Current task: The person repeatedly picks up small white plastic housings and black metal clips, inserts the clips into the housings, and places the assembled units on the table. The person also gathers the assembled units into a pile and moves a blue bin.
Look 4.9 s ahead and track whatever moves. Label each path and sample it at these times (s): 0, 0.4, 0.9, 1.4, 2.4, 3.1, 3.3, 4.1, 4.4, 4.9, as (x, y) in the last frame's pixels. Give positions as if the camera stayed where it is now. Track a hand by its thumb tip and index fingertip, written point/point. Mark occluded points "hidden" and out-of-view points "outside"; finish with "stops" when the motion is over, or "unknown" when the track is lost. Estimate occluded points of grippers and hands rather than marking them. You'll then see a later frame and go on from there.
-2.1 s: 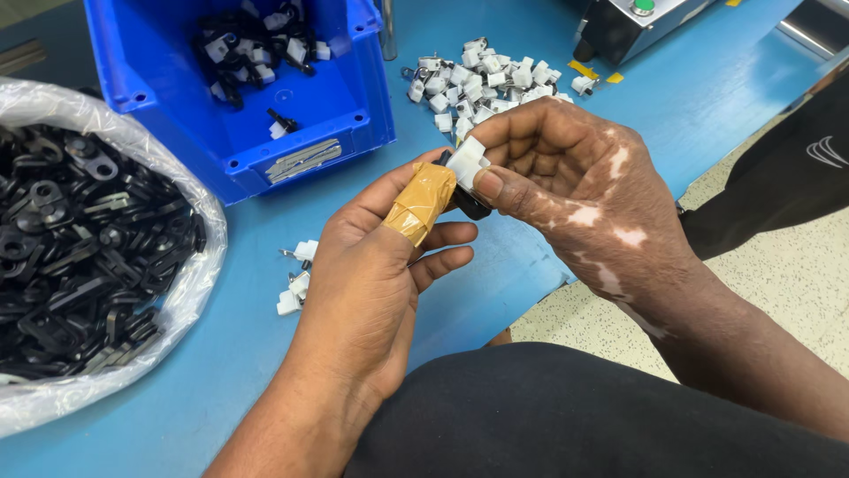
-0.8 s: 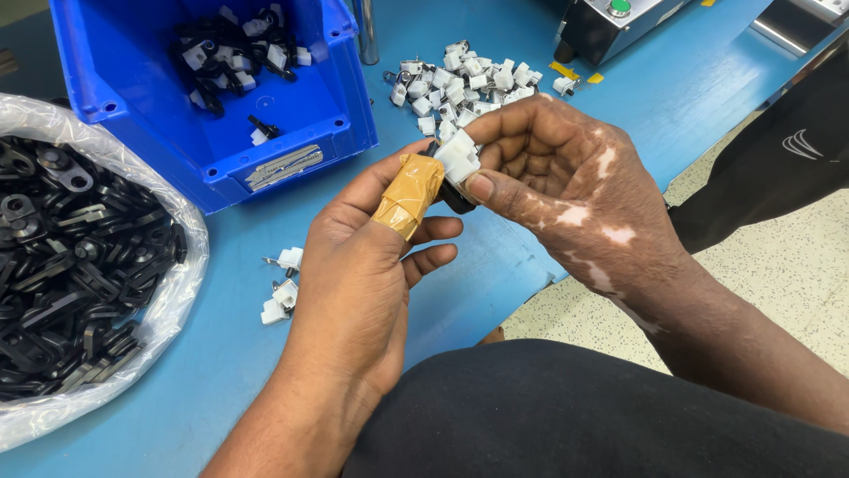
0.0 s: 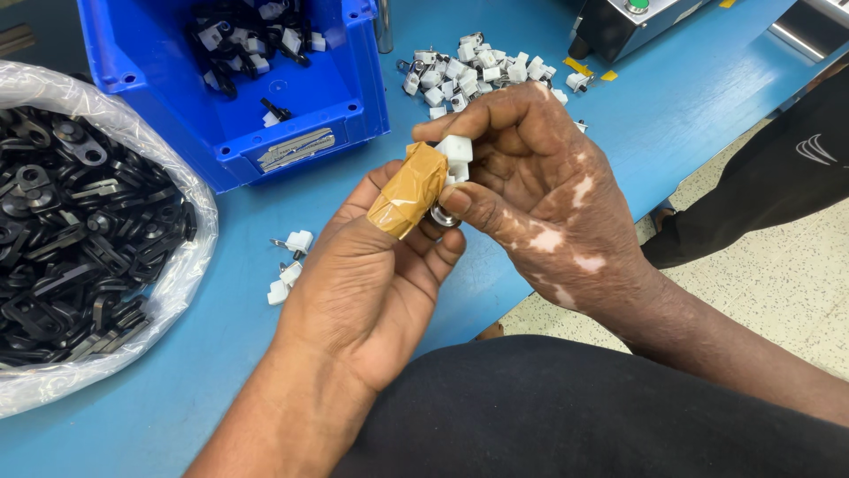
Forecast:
white plastic housing with metal tab: (454, 157) (429, 154) (331, 179) (270, 253) (226, 327) (255, 331) (294, 203) (163, 134) stops
black oval clip: (442, 212) (407, 172) (335, 191) (256, 241) (228, 244) (274, 259) (280, 187) hidden hidden hidden
white plastic housing with metal tab: hidden hidden hidden hidden (270, 353) (270, 353) (270, 353) (324, 284) (282, 259) (249, 278)
black oval clip: hidden hidden hidden hidden hidden hidden hidden (176, 297) (260, 307) (238, 286)
left hand: (422, 182)/(423, 167) (362, 175)/(354, 115) (307, 201)/(277, 158) (214, 213)/(193, 176) (207, 269)/(186, 220) (283, 296)/(276, 251) (249, 331)/(228, 316) (127, 300)/(134, 282) (210, 286)/(252, 292) (217, 279)/(248, 271)
right hand: (454, 201)/(463, 136) (430, 194)/(460, 115) (328, 207)/(379, 126) (232, 263)/(266, 223) (238, 364)/(261, 263) (221, 366)/(249, 251) (323, 245)/(318, 182) (323, 308)/(304, 272) (307, 283)/(283, 246) (272, 287)/(231, 261)

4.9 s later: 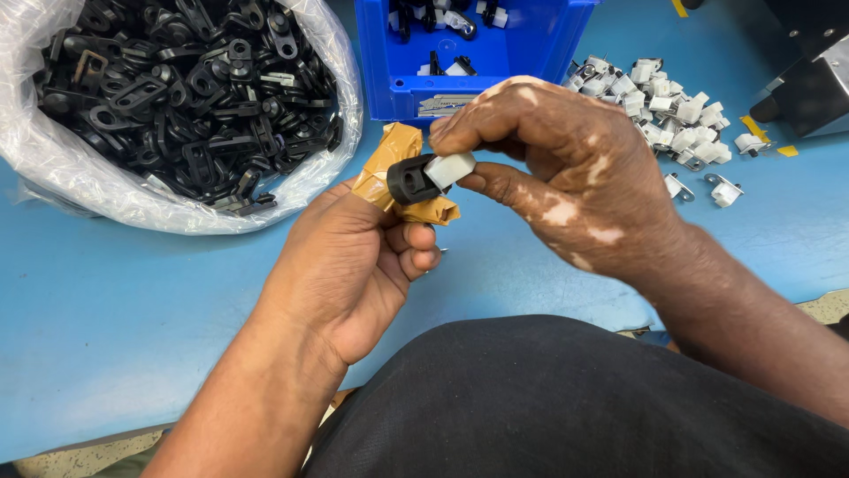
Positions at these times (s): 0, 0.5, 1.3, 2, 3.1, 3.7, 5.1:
white plastic housing with metal tab: (451, 167) (470, 98) (500, 66) (552, 83) (516, 85) (488, 130) hidden
black oval clip: (414, 179) (444, 121) (469, 128) (479, 101) (464, 62) (492, 66) hidden
white plastic housing with metal tab: (418, 266) (418, 266) (418, 266) (418, 266) (418, 266) (418, 266) (452, 185)
left hand: (404, 165)/(425, 171) (452, 143)/(445, 77) (451, 121)/(423, 70) (415, 96)/(416, 77) (426, 95)/(419, 6) (463, 83)/(448, 33) (360, 199)/(364, 167)
right hand: (459, 185)/(445, 147) (472, 126)/(473, 93) (463, 113)/(517, 45) (501, 133)/(529, 91) (491, 105)/(515, 78) (445, 179)/(519, 88) (445, 194)/(436, 182)

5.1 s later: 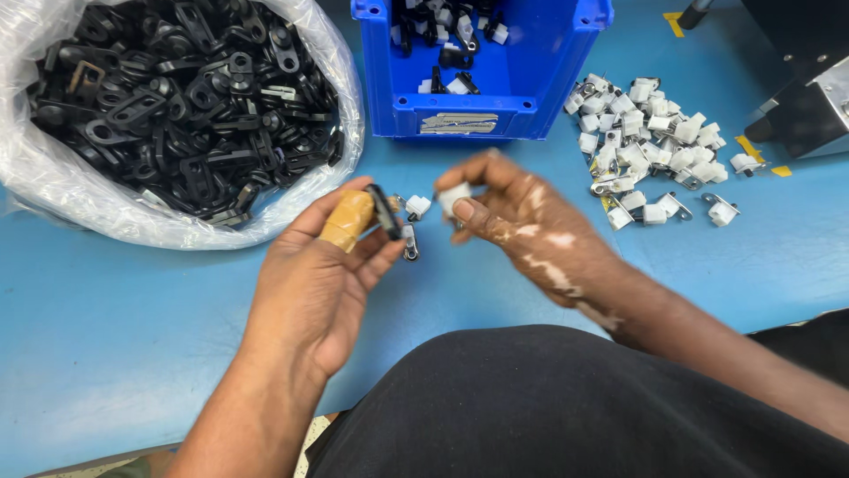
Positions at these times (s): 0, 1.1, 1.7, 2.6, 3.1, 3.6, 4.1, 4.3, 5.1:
white plastic housing with metal tab: (455, 202) (500, 107) (558, 98) (644, 71) (572, 110) (546, 160) (507, 161) (464, 241) hidden
black oval clip: (385, 212) (469, 133) (509, 139) (540, 84) (546, 63) (527, 126) (490, 121) (443, 233) hidden
left hand: (366, 215)/(370, 184) (441, 154)/(426, 97) (459, 176)/(454, 126) (477, 141)/(472, 40) (520, 69)/outside (489, 116)/(488, 75) (450, 174)/(428, 113) (394, 246)/(398, 219) (232, 192)/(209, 178)
right hand: (449, 211)/(440, 199) (489, 146)/(496, 79) (508, 143)/(552, 97) (587, 88)/(587, 59) (540, 131)/(564, 75) (499, 213)/(565, 121) (465, 211)/(521, 135) (441, 252)/(453, 189) (396, 264)/(392, 244)

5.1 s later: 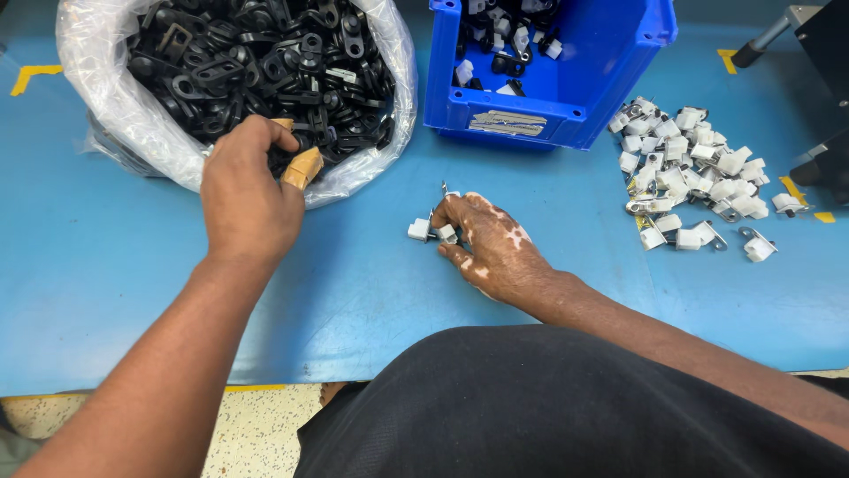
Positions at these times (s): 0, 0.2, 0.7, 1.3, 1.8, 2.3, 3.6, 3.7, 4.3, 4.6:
white plastic housing with metal tab: (446, 234) (469, 220) (548, 146) (575, 143) (629, 118) (720, 70) (833, 40) (832, 40) (842, 43) (821, 56)
black oval clip: (280, 159) (299, 167) (478, 156) (495, 163) (587, 176) (608, 136) (702, 96) (702, 91) (731, 52) (720, 54)
left hand: (299, 161)/(282, 144) (285, 161)/(272, 140) (444, 166)/(457, 139) (472, 146)/(505, 153) (581, 150)/(569, 113) (566, 129)/(579, 65) (693, 66)/(678, 46) (704, 51)/(683, 36) (692, 87)/(692, 24) (675, 63)/(668, 36)
right hand: (441, 252)/(439, 233) (462, 241)/(459, 222) (522, 168)/(533, 116) (552, 166)/(568, 118) (600, 126)/(603, 92) (635, 114)/(679, 50) (719, 84)/(811, 44) (718, 86)/(784, 52) (727, 92)/(746, 62) (724, 95)/(752, 65)

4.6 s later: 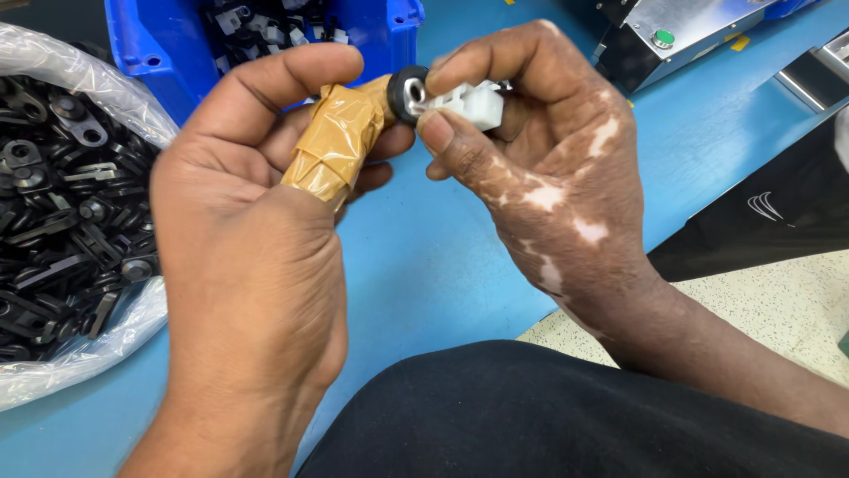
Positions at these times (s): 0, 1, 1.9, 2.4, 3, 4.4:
white plastic housing with metal tab: (472, 106) (424, 175) (420, 177) (422, 181) (423, 174) hidden
black oval clip: (410, 94) (420, 118) (413, 129) (411, 132) (404, 124) (371, 351)
left hand: (366, 124)/(350, 89) (399, 174)/(369, 123) (366, 162)/(376, 134) (359, 161)/(372, 135) (353, 138)/(356, 119) (300, 402)/(326, 350)
right hand: (436, 137)/(451, 91) (393, 219)/(435, 137) (394, 229)/(434, 143) (390, 237)/(433, 144) (404, 225)/(462, 109) (372, 184)/(358, 148)

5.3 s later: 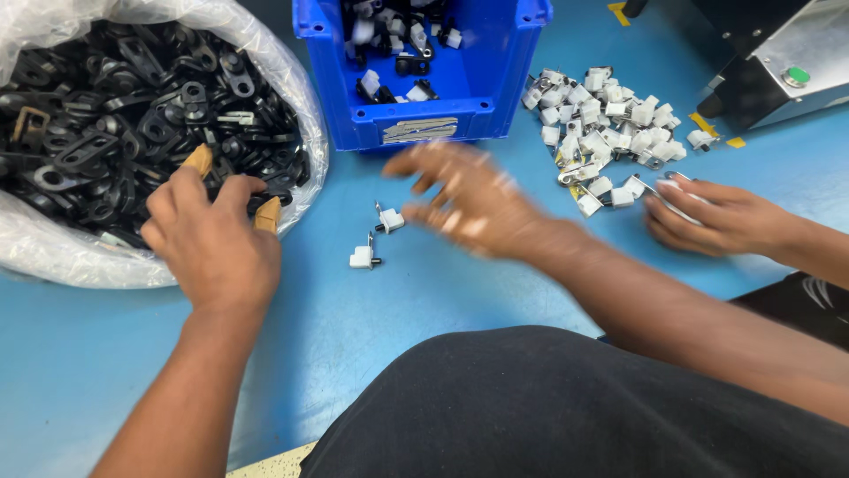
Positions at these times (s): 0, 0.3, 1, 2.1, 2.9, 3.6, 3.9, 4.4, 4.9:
white plastic housing with metal tab: (391, 219) (399, 219) (525, 164) (519, 159) (530, 170) (532, 174) (537, 169) (475, 203) (424, 182)
black oval clip: hidden (353, 231) (465, 204) (468, 189) (481, 198) (480, 207) (487, 210) (418, 183) (404, 184)
left hand: (246, 221)/(254, 189) (362, 261)/(348, 218) (449, 193)/(463, 178) (438, 193)/(463, 164) (453, 197)/(476, 173) (450, 217)/(477, 179) (462, 194)/(481, 184) (401, 187)/(429, 178) (413, 210)/(405, 150)
right hand: (407, 213)/(388, 170) (396, 240)/(382, 217) (516, 162)/(506, 166) (515, 180)/(507, 171) (524, 191)/(516, 178) (525, 190)/(515, 180) (522, 183)/(515, 167) (476, 203)/(472, 168) (421, 174)/(413, 140)

